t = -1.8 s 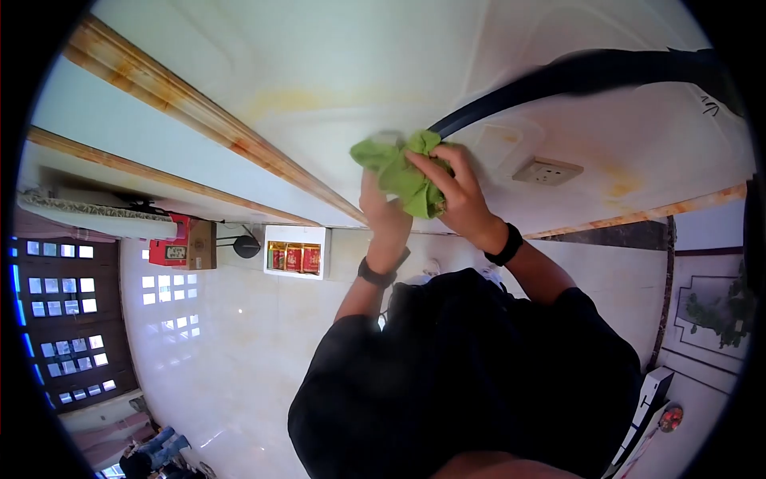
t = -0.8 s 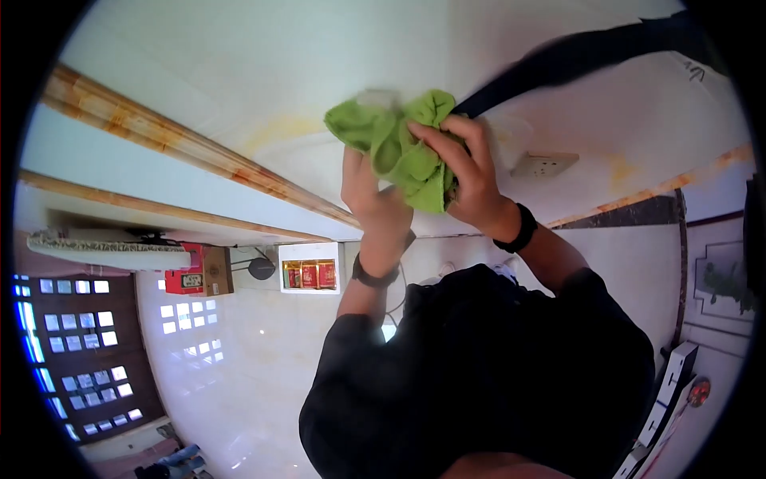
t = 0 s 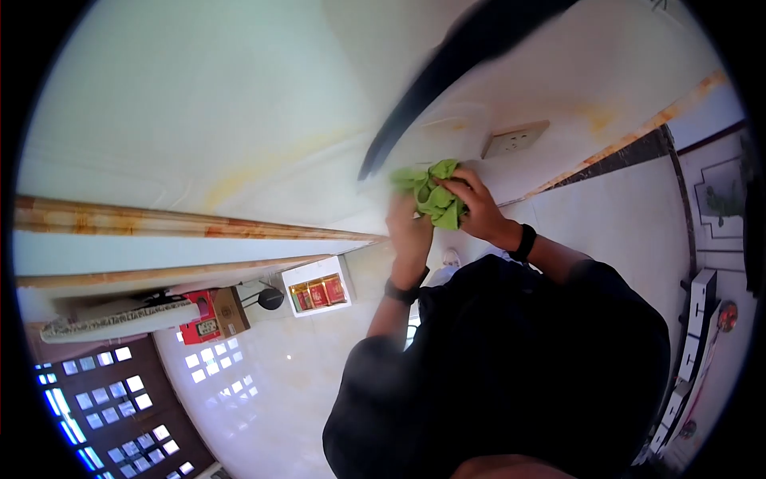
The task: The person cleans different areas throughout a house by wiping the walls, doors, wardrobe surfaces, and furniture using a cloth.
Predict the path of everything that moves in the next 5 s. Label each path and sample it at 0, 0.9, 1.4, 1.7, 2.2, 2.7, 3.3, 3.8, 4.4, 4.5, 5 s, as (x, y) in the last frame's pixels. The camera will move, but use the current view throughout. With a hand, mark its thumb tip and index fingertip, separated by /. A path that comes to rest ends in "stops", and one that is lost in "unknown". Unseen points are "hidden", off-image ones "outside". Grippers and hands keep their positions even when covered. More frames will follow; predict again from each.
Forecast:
green cleaning cloth: (433, 190) (477, 168) (611, 131) (609, 144) (546, 168) (400, 206) (211, 246) (238, 249) (300, 220) (278, 231) (240, 239)
left hand: (429, 202)/(424, 185) (478, 177)/(474, 154) (595, 145)/(610, 124) (600, 150)/(611, 135) (539, 179)/(547, 165) (389, 218)/(390, 206) (228, 244)/(204, 238) (247, 246)/(226, 239) (296, 236)/(283, 217) (277, 243)/(262, 227) (255, 235)/(230, 227)
right hand: (442, 211)/(440, 180) (485, 185)/(493, 150) (597, 131)/(612, 116) (593, 140)/(599, 130) (530, 175)/(534, 158) (406, 207)/(403, 189) (232, 248)/(209, 235) (254, 251)/(233, 236) (306, 228)/(300, 206) (287, 242)/(275, 220) (254, 242)/(236, 231)

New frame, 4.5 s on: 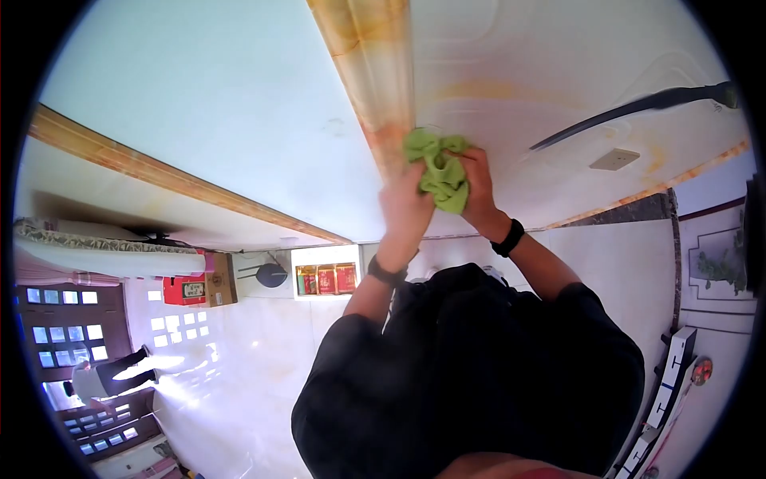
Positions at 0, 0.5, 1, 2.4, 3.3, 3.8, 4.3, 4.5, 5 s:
green cleaning cloth: (438, 168) (416, 155) (519, 122) (605, 197) (555, 212) (582, 206) (552, 211) (550, 208) (538, 211)
left hand: (426, 181)/(425, 157) (431, 158)/(407, 137) (516, 130)/(513, 106) (597, 201)/(605, 190) (551, 214)/(557, 209) (574, 209)/(582, 205) (549, 215)/(556, 211) (545, 212)/(552, 208) (534, 211)/(537, 205)
right hand: (434, 184)/(448, 153) (429, 165)/(428, 141) (513, 140)/(540, 108) (607, 192)/(607, 188) (554, 211)/(559, 205) (576, 207)/(587, 202) (546, 206)/(551, 202) (546, 205)/(552, 201) (538, 209)/(545, 208)

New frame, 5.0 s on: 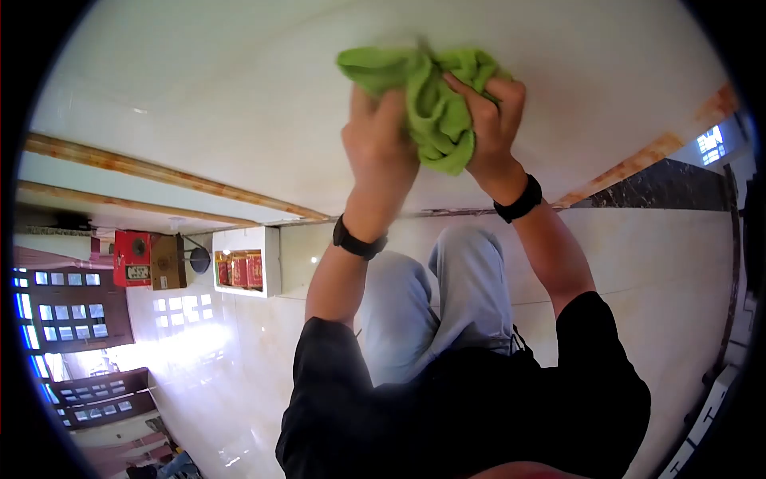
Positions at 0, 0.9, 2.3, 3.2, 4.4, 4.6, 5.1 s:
green cleaning cloth: (429, 101) (206, 178) (216, 136) (148, 190) (244, 202) (244, 195) (309, 168)
left hand: (419, 106)/(407, 72) (204, 187)/(195, 176) (207, 156)/(192, 135) (156, 186)/(139, 180) (252, 200)/(238, 191) (254, 196)/(240, 187) (308, 172)/(301, 158)
right hand: (437, 101)/(442, 77) (220, 183)/(205, 172) (239, 129)/(216, 111) (154, 189)/(141, 181) (258, 205)/(252, 201) (257, 201)/(247, 191) (321, 170)/(314, 159)

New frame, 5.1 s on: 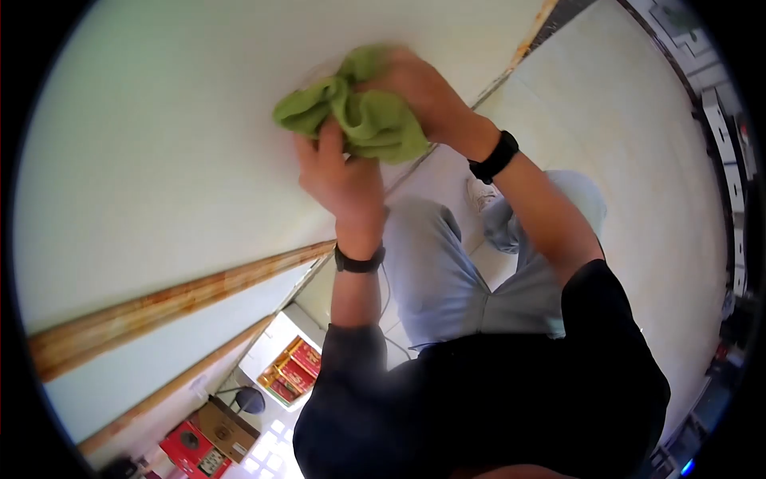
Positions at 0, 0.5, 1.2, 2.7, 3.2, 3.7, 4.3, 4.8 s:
green cleaning cloth: (353, 113) (345, 145) hidden hidden hidden hidden hidden hidden
left hand: (352, 124)/(339, 98) (336, 158)/(301, 156) unknown
right hand: (366, 111)/(357, 90) (375, 122)/(375, 113) unknown

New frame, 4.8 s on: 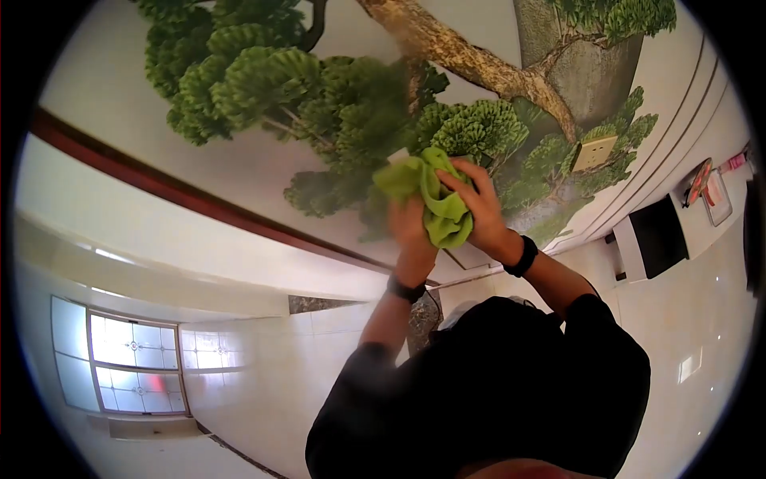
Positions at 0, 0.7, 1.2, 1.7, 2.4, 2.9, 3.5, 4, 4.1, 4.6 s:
green cleaning cloth: (431, 194) (439, 207) (406, 171) (522, 191) (608, 167) (551, 205) (504, 198) (439, 208) (424, 208) (369, 246)
left hand: (437, 197)/(417, 173) (435, 211)/(434, 195) (425, 169)/(394, 150) (511, 206)/(521, 186) (600, 182)/(609, 165) (541, 214)/(549, 200) (504, 214)/(503, 183) (438, 223)/(434, 196) (427, 222)/(421, 196) (361, 258)/(357, 240)
right hand: (443, 208)/(440, 173) (445, 215)/(442, 198) (423, 173)/(406, 158) (521, 191)/(529, 184) (602, 166)/(614, 157) (545, 199)/(556, 188) (504, 196)/(510, 186) (443, 210)/(443, 192) (428, 212)/(431, 193) (384, 246)/(377, 236)

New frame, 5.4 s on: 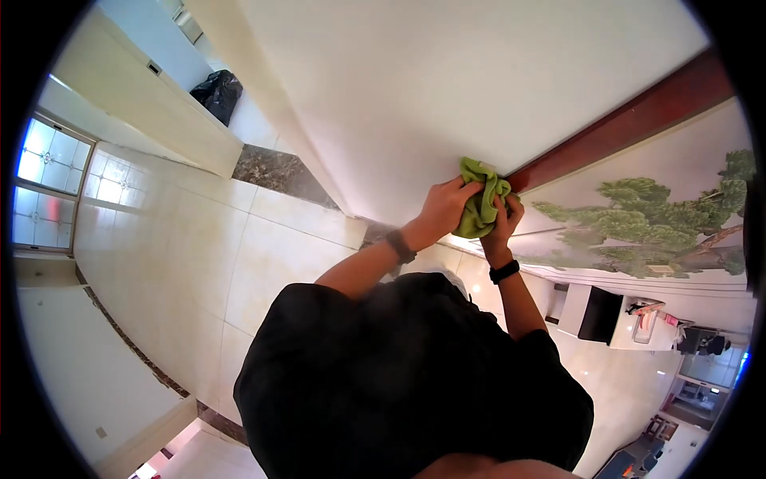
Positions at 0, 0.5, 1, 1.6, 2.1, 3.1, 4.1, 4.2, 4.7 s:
green cleaning cloth: (481, 196) (344, 140) (446, 159) (312, 124) (285, 133) (252, 117) (115, 96) (110, 88) (131, 50)
left hand: (473, 199)/(481, 185) (337, 131)/(335, 117) (426, 155)/(434, 140) (290, 130)/(292, 110) (266, 135)/(269, 121) (238, 116)/(245, 110) (115, 97)/(111, 98) (111, 88)/(107, 88) (130, 51)/(127, 44)
right hand: (480, 206)/(491, 193) (368, 154)/(353, 126) (470, 171)/(471, 156) (329, 136)/(335, 119) (306, 146)/(301, 135) (261, 129)/(259, 116) (121, 94)/(114, 87) (117, 87)/(111, 80) (134, 54)/(133, 45)

